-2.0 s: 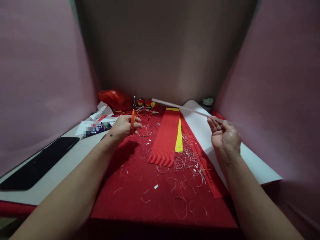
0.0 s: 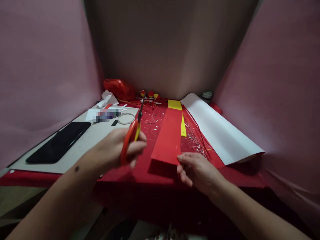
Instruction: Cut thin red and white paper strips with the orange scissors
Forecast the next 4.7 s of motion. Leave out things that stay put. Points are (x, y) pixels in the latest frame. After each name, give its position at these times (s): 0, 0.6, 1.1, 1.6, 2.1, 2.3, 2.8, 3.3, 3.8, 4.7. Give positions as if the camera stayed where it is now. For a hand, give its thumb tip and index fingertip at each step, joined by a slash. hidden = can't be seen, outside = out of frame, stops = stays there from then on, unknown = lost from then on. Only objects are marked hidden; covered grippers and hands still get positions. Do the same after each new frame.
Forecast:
orange scissors: (136, 128) (142, 201) outside (144, 229) (144, 230) (144, 230) (143, 230) (142, 233) (142, 238) (145, 235)
red corrugated paper sheet: (169, 135) (165, 154) (165, 153) (164, 151) (164, 152) (164, 153) (164, 153) (163, 154) (164, 158) (164, 160)
left hand: (148, 145)/(147, 147) (147, 234)/(145, 221) outside outside outside outside outside outside outside outside
right hand: (177, 156)/(182, 163) (168, 192)/(172, 203) (166, 191)/(167, 199) (165, 191)/(165, 199) (163, 201)/(165, 201) (163, 204)/(163, 204) (160, 193)/(163, 200) (158, 195)/(161, 203) (162, 196)/(162, 204) (165, 192)/(165, 201)

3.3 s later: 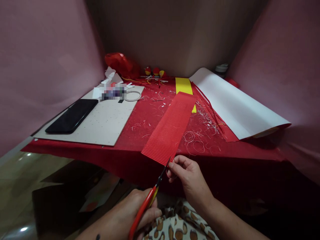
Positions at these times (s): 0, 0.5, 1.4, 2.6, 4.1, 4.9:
orange scissors: (154, 192) (154, 196) (157, 194) (163, 185) (164, 190) (165, 194)
red corrugated paper sheet: (171, 127) (172, 131) (173, 133) (174, 131) (179, 137) (176, 136)
left hand: (160, 210)/(153, 219) (159, 211)/(156, 215) (159, 202)/(157, 210) (165, 195)/(162, 199) (175, 200)/(169, 201) (171, 203)/(169, 194)
right hand: (168, 162)/(171, 169) (171, 163)/(172, 170) (175, 159)/(175, 167) (180, 154)/(178, 164) (186, 154)/(183, 164) (188, 157)/(183, 166)

